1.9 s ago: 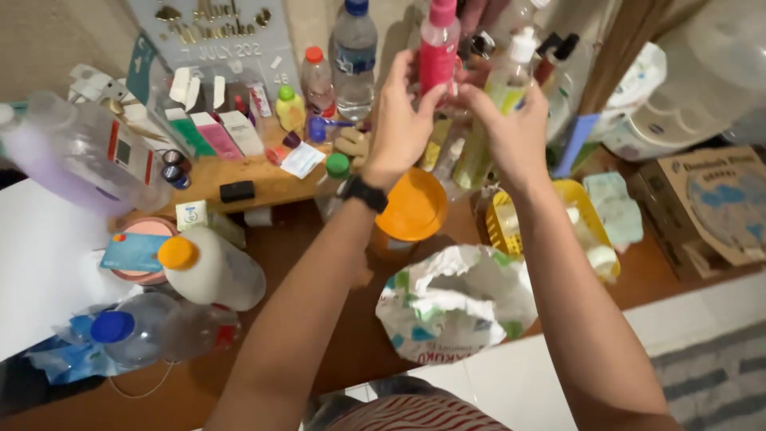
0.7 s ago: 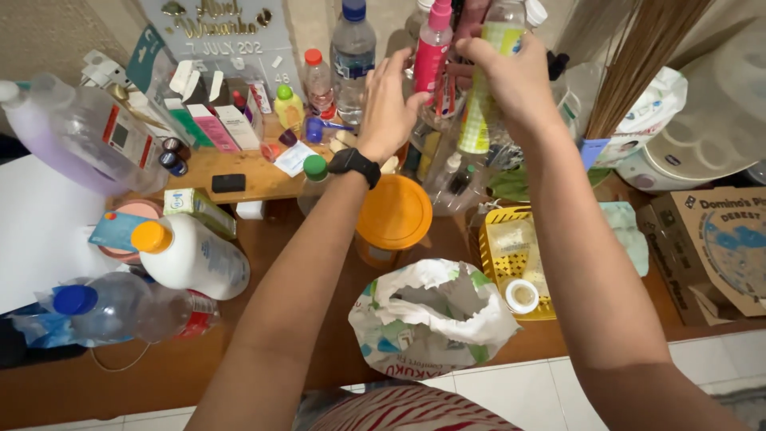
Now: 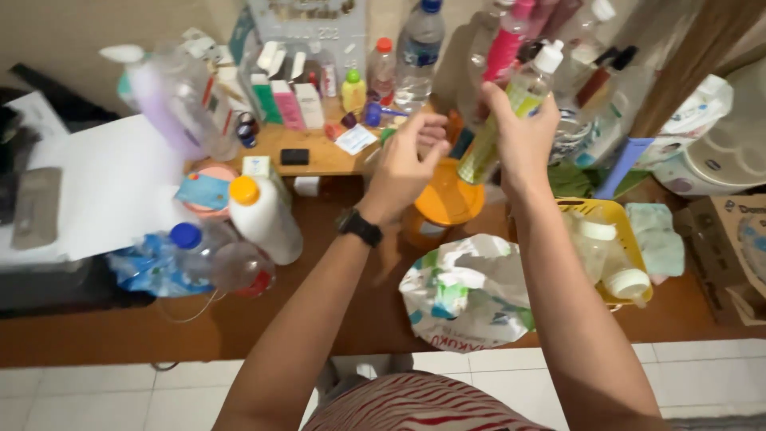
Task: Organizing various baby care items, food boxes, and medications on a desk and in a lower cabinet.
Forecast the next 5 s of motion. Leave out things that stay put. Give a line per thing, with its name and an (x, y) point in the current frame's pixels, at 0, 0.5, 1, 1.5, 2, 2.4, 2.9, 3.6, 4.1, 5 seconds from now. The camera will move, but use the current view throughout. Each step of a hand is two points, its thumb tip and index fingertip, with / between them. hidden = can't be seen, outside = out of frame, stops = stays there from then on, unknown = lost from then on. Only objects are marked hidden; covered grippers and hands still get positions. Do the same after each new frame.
yellow-green spray bottle with white top: (507, 117) (282, 167) (224, 180) (219, 184) (352, 193) (375, 181) (384, 163) (390, 172) (397, 188) (382, 178)
white My Baby bottle with orange cap: (266, 223) (266, 223) (255, 206) (256, 207) (350, 215) (370, 207) (375, 199) (377, 202) (381, 212) (370, 208)
long white and gold carton: (308, 187) (308, 187) (308, 187) (308, 187) (308, 187) (308, 187) (313, 189) (321, 191) (316, 198) (313, 240)
full amber bottle with white cap: hidden hidden hidden hidden hidden (341, 174) (343, 189) (346, 215) (346, 229) (357, 270)
left hand: (443, 142)/(442, 119) (331, 259)/(323, 241) (334, 256)/(307, 242) (322, 261)/(282, 243) (345, 264)/(344, 244) (357, 220)/(345, 195) (362, 183)/(317, 171) (359, 237)/(310, 214) (357, 248)/(333, 220) (368, 285)/(340, 267)
right hand: (490, 88)/(502, 88) (297, 160)/(332, 127) (258, 200)/(279, 169) (244, 191)/(258, 151) (364, 194)/(383, 177) (385, 194)/(400, 176) (389, 194)/(400, 175) (395, 194)/(408, 176) (398, 200)/(412, 180) (383, 187)/(404, 163)

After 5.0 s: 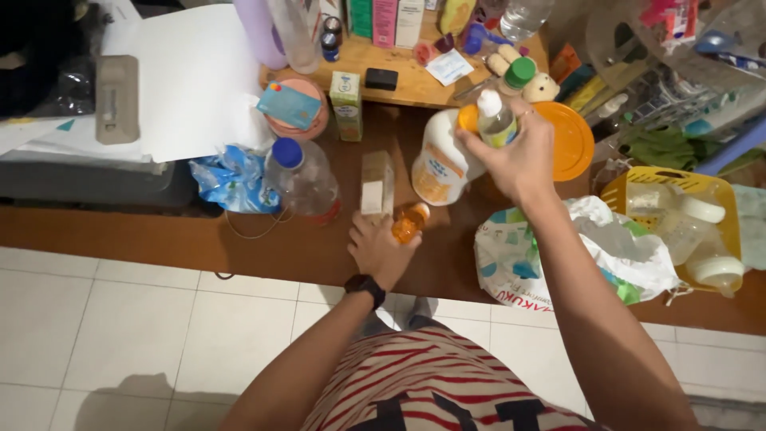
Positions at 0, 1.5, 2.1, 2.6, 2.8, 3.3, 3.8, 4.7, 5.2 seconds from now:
yellow-green spray bottle with white top: (497, 122) (353, 122) (344, 123) stops
white My Baby bottle with orange cap: (445, 158) (419, 105) stops
long white and gold carton: (376, 188) (364, 208) (361, 212) (353, 245) (343, 241) (333, 243) (363, 235) (529, 388) (729, 405)
full amber bottle with white cap: (409, 223) (396, 206) (393, 211) (381, 229) (373, 228) (366, 230) (389, 243) (514, 404) (691, 416)
clear bottle with blue cap and red label: (304, 180) (304, 180) (304, 180) (304, 180) (270, 168) (272, 158) (332, 162) (623, 340) outside
left hand: (418, 239)/(389, 218) (383, 195)/(392, 206) (381, 201)/(387, 219) (376, 216)/(388, 221) (371, 213)/(385, 215) (366, 217)/(375, 217) (374, 229)/(375, 238) (521, 390)/(504, 378) (692, 408)/(659, 399)
right hand: (460, 135)/(487, 108) (352, 133)/(353, 104) (370, 132)/(374, 105) (282, 164)/(285, 110) (260, 174)/(266, 124) (243, 166)/(247, 101) (335, 149)/(352, 121) (682, 336)/(689, 313) outside

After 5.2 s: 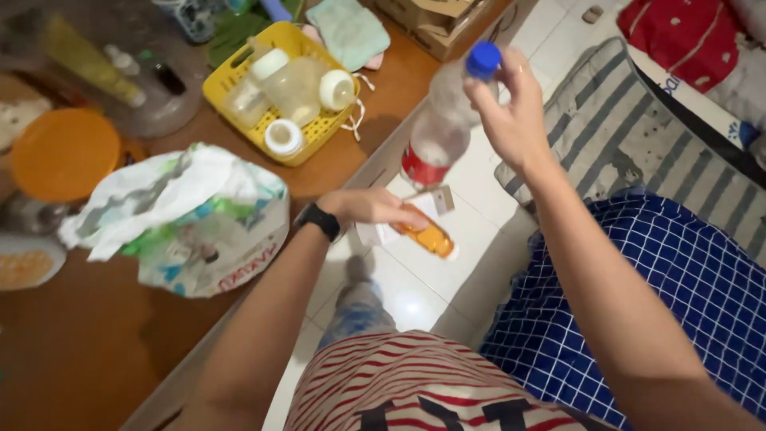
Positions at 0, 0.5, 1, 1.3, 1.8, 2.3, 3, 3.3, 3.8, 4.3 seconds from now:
long white and gold carton: (405, 217) (421, 130) (426, 88) (433, 86) (350, 139) (105, 97) outside outside outside outside
full amber bottle with white cap: (425, 232) (444, 139) (447, 87) (453, 82) (353, 93) outside outside outside outside outside
clear bottle with blue cap and red label: (445, 120) outside outside outside stops
left hand: (422, 225)/(424, 228) (439, 122)/(424, 142) (435, 66)/(420, 99) (442, 60)/(433, 84) (322, 101)/(342, 111) (94, 144)/(129, 129) outside outside outside outside
right hand: (471, 83)/(476, 60) outside outside outside (369, 100)/(363, 61) outside outside outside outside outside

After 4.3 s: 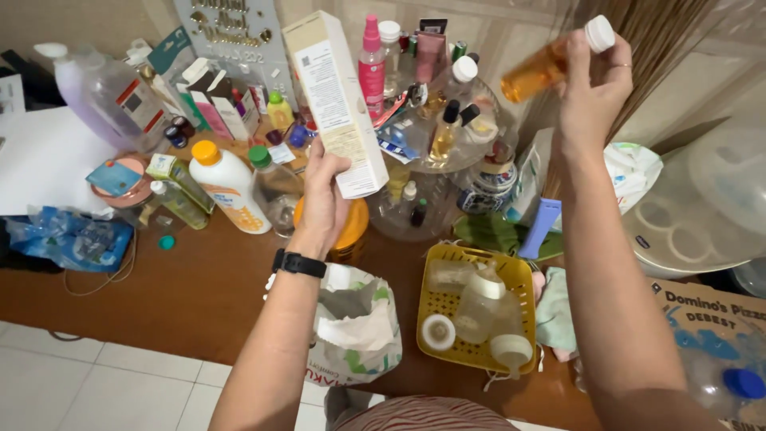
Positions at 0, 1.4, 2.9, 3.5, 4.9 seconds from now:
long white and gold carton: (336, 105) (348, 112) (348, 141) (196, 215) (291, 262)
full amber bottle with white cap: (554, 62) (529, 107) (526, 122) (418, 159) (552, 162)
partly filled amber bottle with white cap: (452, 86) (452, 86) (477, 120) (363, 173) (514, 146)
left hand: (346, 159)/(343, 124) (349, 148)/(348, 133) (337, 174)/(348, 161) (237, 250)/(210, 236) (447, 132)/(453, 114)
right hand: (580, 36)/(586, 34) (554, 70)/(549, 72) (495, 88)/(510, 75) (373, 146)/(382, 125) (528, 127)/(548, 115)

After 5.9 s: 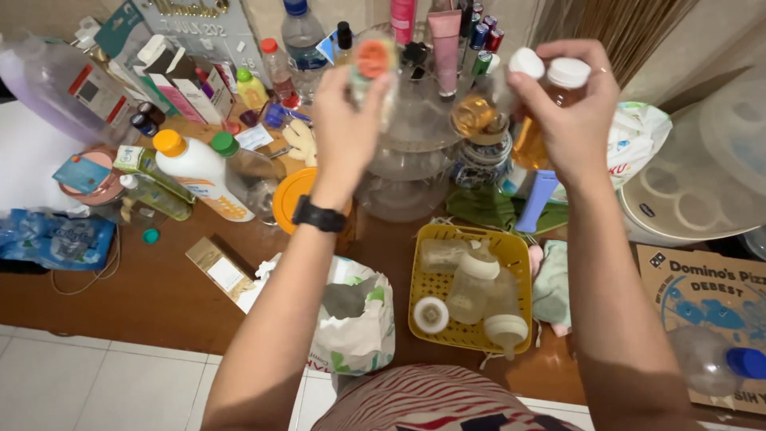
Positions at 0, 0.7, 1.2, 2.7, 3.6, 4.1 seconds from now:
full amber bottle with white cap: (547, 115) (452, 74) (436, 89) stops
partly filled amber bottle with white cap: (494, 96) (389, 87) stops
small plastic packet with watermelon decoration: (375, 78) (338, 118) (340, 123) (384, 180) (404, 130) (404, 130)
left hand: (389, 80)/(374, 71) (340, 110)/(351, 122) (342, 114)/(353, 121) (379, 189)/(378, 182) (376, 191)/(383, 184) (328, 193)/(334, 186)
right hand: (519, 74)/(548, 60) (414, 43)/(434, 29) (428, 56)/(453, 26) (398, 194)/(393, 169) (417, 138)/(440, 137) (445, 164)/(447, 160)

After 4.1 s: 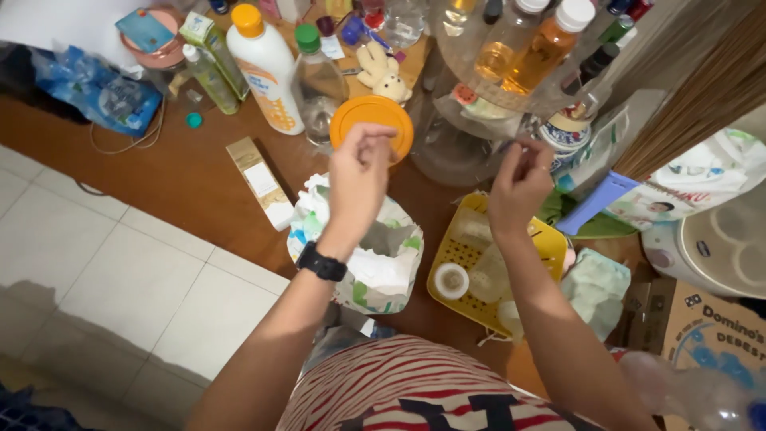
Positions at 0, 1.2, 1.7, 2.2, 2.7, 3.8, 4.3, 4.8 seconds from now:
small teal cap: (194, 120) (194, 120) (212, 136) (313, 143) (371, 213) hidden hidden hidden
brown wooden cabinet door: hidden hidden hidden hidden hidden outside (8, 162) (11, 165)
left hand: (386, 142)/(394, 136) (232, 157)/(220, 119) (223, 143)/(218, 131) (304, 179)/(300, 147) (338, 199)/(354, 162) (104, 201)/(114, 196) (110, 188)/(95, 171) (145, 204)/(151, 193)
right hand: (517, 145)/(519, 141) (226, 155)/(232, 152) (232, 152)/(236, 149) (326, 153)/(326, 133) (374, 217)/(375, 206) (101, 203)/(100, 196) (115, 205)/(119, 192) (128, 212)/(136, 194)

